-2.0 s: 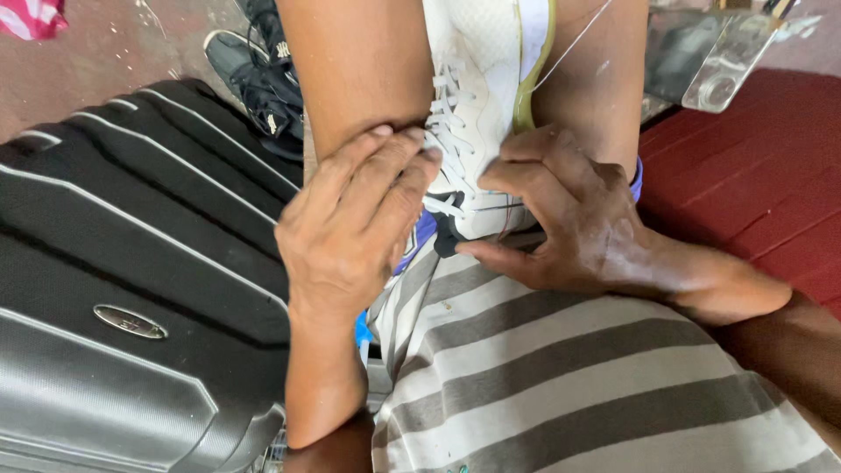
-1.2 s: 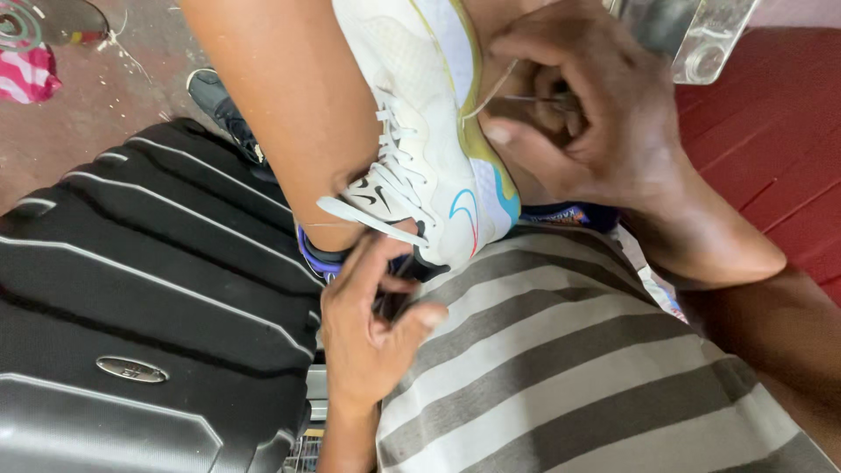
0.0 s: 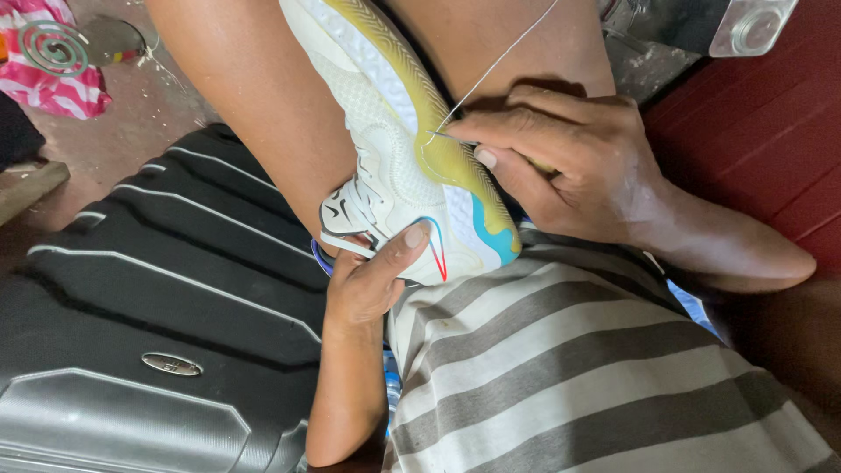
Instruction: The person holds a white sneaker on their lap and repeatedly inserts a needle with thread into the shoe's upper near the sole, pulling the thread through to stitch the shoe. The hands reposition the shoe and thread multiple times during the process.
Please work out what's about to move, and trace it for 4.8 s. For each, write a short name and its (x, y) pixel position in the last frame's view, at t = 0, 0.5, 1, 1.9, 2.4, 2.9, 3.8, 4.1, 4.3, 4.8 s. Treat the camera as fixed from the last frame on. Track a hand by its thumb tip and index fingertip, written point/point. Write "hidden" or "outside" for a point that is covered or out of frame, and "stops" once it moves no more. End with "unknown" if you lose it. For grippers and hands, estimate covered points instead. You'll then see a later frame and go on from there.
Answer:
white sneaker with tan sole: (401, 151) (398, 147) (413, 144) (405, 145) (411, 149) (424, 170) (406, 153) (415, 149) stops
wooden-handled stitching awl: (480, 143) (444, 131) (458, 123) (435, 121) (476, 126) (524, 129) (517, 157) (534, 148) (531, 133) (459, 134)
white stitching thread: (493, 68) (493, 68) (493, 68) (493, 68) (493, 68) (493, 68) (511, 56) (530, 45) (539, 28) (537, 32)
left hand: (415, 238)/(412, 200) (440, 236)/(434, 203) (446, 230)/(440, 200) (440, 216)/(437, 191) (420, 267)/(422, 243) (349, 298)/(309, 276) (398, 277)/(415, 269) (407, 245)/(427, 260) (399, 238)/(423, 239) (402, 240)/(425, 246)
right hand: (492, 141)/(461, 123) (479, 150)/(463, 125) (498, 134)/(477, 118) (463, 114)/(484, 118) (448, 128)/(467, 121) (489, 137)/(488, 125) (475, 164)/(462, 148) (491, 161)/(481, 137) (489, 147)/(480, 125) (476, 142)/(481, 133)

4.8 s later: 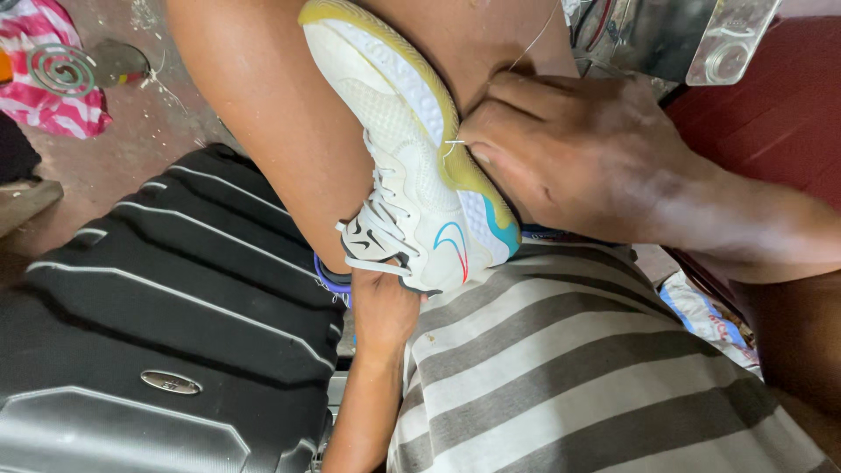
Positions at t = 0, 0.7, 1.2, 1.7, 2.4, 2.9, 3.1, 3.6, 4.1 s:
wooden-handled stitching awl: (457, 142) (454, 137) (527, 108) (521, 135) (492, 115) (450, 137) (455, 138) (448, 140) (499, 98)
white stitching thread: (528, 50) (512, 61) (517, 76) stops
left hand: (402, 247)/(423, 254) (402, 246)/(424, 249) (402, 245)/(424, 251) (408, 285)/(404, 221) (416, 231)/(399, 180) (418, 232)/(394, 182) (417, 232)/(404, 192) (418, 242)/(406, 187) (420, 250)/(410, 193)
right hand: (473, 150)/(477, 141) (435, 155)/(487, 140) (468, 150)/(550, 109) (476, 157)/(490, 124) (490, 123)/(482, 106) (484, 142)/(463, 121) (484, 146)/(460, 123) (491, 156)/(459, 131) (440, 133)/(465, 54)

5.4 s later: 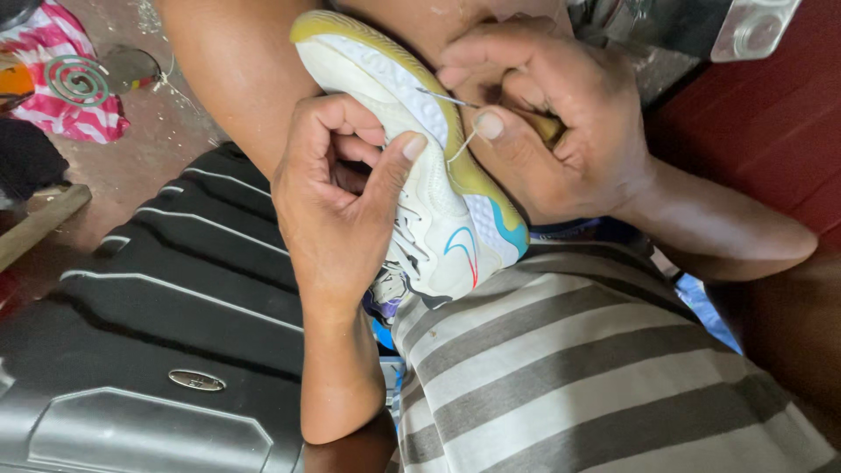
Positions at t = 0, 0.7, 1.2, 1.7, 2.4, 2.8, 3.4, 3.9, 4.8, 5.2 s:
white sneaker with tan sole: (423, 168) (424, 166) (423, 163) (416, 158) (410, 174) (409, 176) (396, 200) (396, 212) (405, 146) (393, 145)
wooden-handled stitching awl: (506, 114) (455, 147) (453, 145) (451, 149) (447, 155) (503, 159) (457, 227) (450, 221) (547, 59) (467, 78)
left hand: (417, 137)/(377, 138) (417, 156)/(374, 136) (420, 150)/(373, 130) (363, 181)/(333, 168) (499, 326)/(449, 260) (518, 324)/(459, 257) (395, 274)/(364, 267) (365, 348)/(308, 355) (421, 210)/(399, 150) (407, 223)/(393, 155)
right hand: (496, 113)/(483, 64) (493, 153)/(472, 137) (497, 164)/(471, 131) (488, 169)/(457, 117) (490, 170)/(472, 146) (513, 164)/(474, 143) (437, 246)/(406, 199) (424, 207)/(404, 189) (457, 112)/(463, 76) (407, 148)/(420, 40)

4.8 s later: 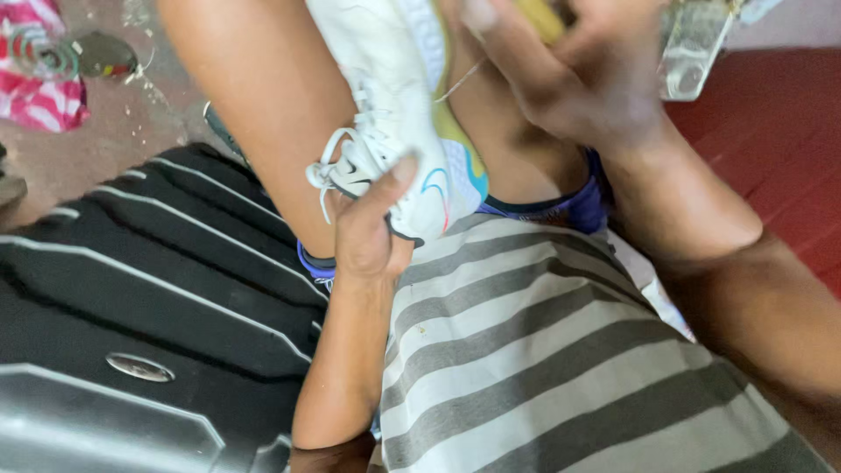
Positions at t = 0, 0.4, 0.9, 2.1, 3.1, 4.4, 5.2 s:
white sneaker with tan sole: (398, 112) (390, 98) (390, 87) (395, 125) (399, 134) stops
wooden-handled stitching awl: (536, 16) (467, 20) (461, 18) (432, 89) hidden (448, 78) (448, 103)
left hand: (409, 174)/(392, 120) (394, 185)/(385, 128) (404, 183)/(383, 120) (372, 179)/(388, 134) (397, 195)/(390, 156) (409, 209)/(411, 181) (425, 219)/(422, 198)
right hand: (453, 62)/(461, 28) (405, 86)/outside (410, 65)/outside (481, 102)/(450, 74) (497, 119)/(459, 82) (500, 123)/(466, 60) (511, 100)/(482, 91)

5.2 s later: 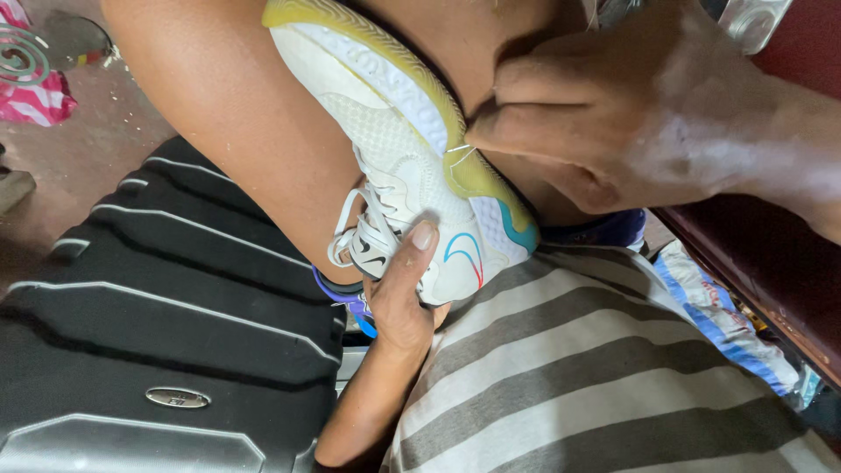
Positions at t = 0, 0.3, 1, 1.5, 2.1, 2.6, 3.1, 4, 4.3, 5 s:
white sneaker with tan sole: (410, 160) (413, 170) (406, 160) (427, 186) (437, 171) (417, 171) (413, 168) (395, 240) (411, 218) (411, 188)
wooden-handled stitching awl: (460, 147) (466, 159) (445, 151) (554, 130) (544, 106) (527, 111) (449, 159) hidden hidden hidden
white stitching thread: (463, 158) (463, 158) (463, 158) (340, 305) (367, 354) (380, 380) (446, 164) (351, 330) (390, 324) (505, 136)
left hand: (440, 254)/(435, 237) (429, 250)/(430, 219) (422, 251)/(436, 225) (320, 313)/(332, 305) (381, 352)/(363, 347) (374, 363)/(392, 346) (412, 255)/(431, 244) (375, 321)/(306, 308) (390, 310)/(381, 312) (429, 267)/(423, 248)
right hand: (537, 140)/(502, 134) (531, 164)/(511, 148) (474, 161)/(503, 149) (503, 134)/(512, 129) (523, 115)/(510, 116) (506, 116)/(494, 113) (482, 169)/(458, 141) (424, 267)/(442, 249) (444, 207)/(446, 191) (408, 309)/(419, 291)

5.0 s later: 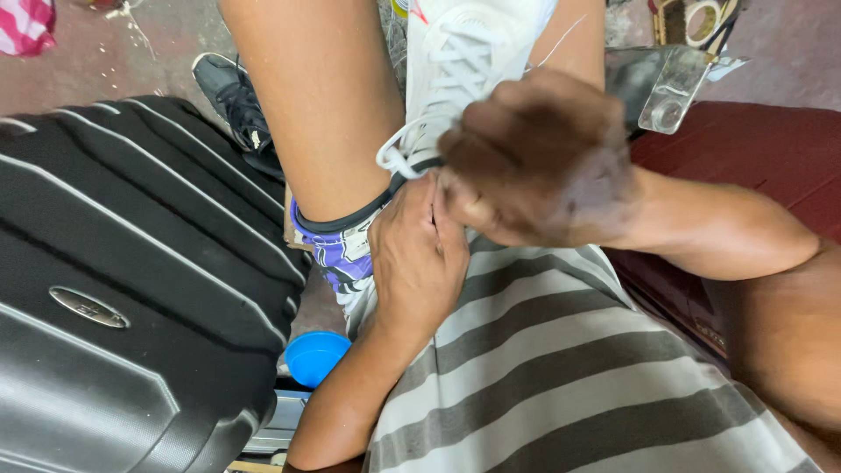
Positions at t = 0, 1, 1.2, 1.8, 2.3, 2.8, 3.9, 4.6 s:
white sneaker with tan sole: (467, 79) (446, 67) (426, 72) (428, 73) (432, 79) (419, 91) (424, 92) outside
wooden-handled stitching awl: hidden (580, 46) (536, 54) (529, 25) (530, 23) (528, 24) hidden (563, 97)
white stitching thread: (559, 42) (506, 64) (551, 30) (503, 54) (510, 62) (490, 72) (534, 50) (577, 21)
left hand: (443, 197)/(439, 181) (439, 137)/(441, 101) (417, 128)/(421, 97) (418, 130)/(421, 99) (416, 135)/(421, 104) (406, 158)/(399, 135) (394, 200)/(398, 170) (554, 30)/(549, 20)
right hand: (441, 180)/(460, 157) (503, 119)/outside (556, 89)/(560, 41) (563, 48)/(555, 22) (563, 38)/(559, 22) (545, 49)/(564, 29) (594, 71)/(644, 45) (564, 125)/(565, 58)

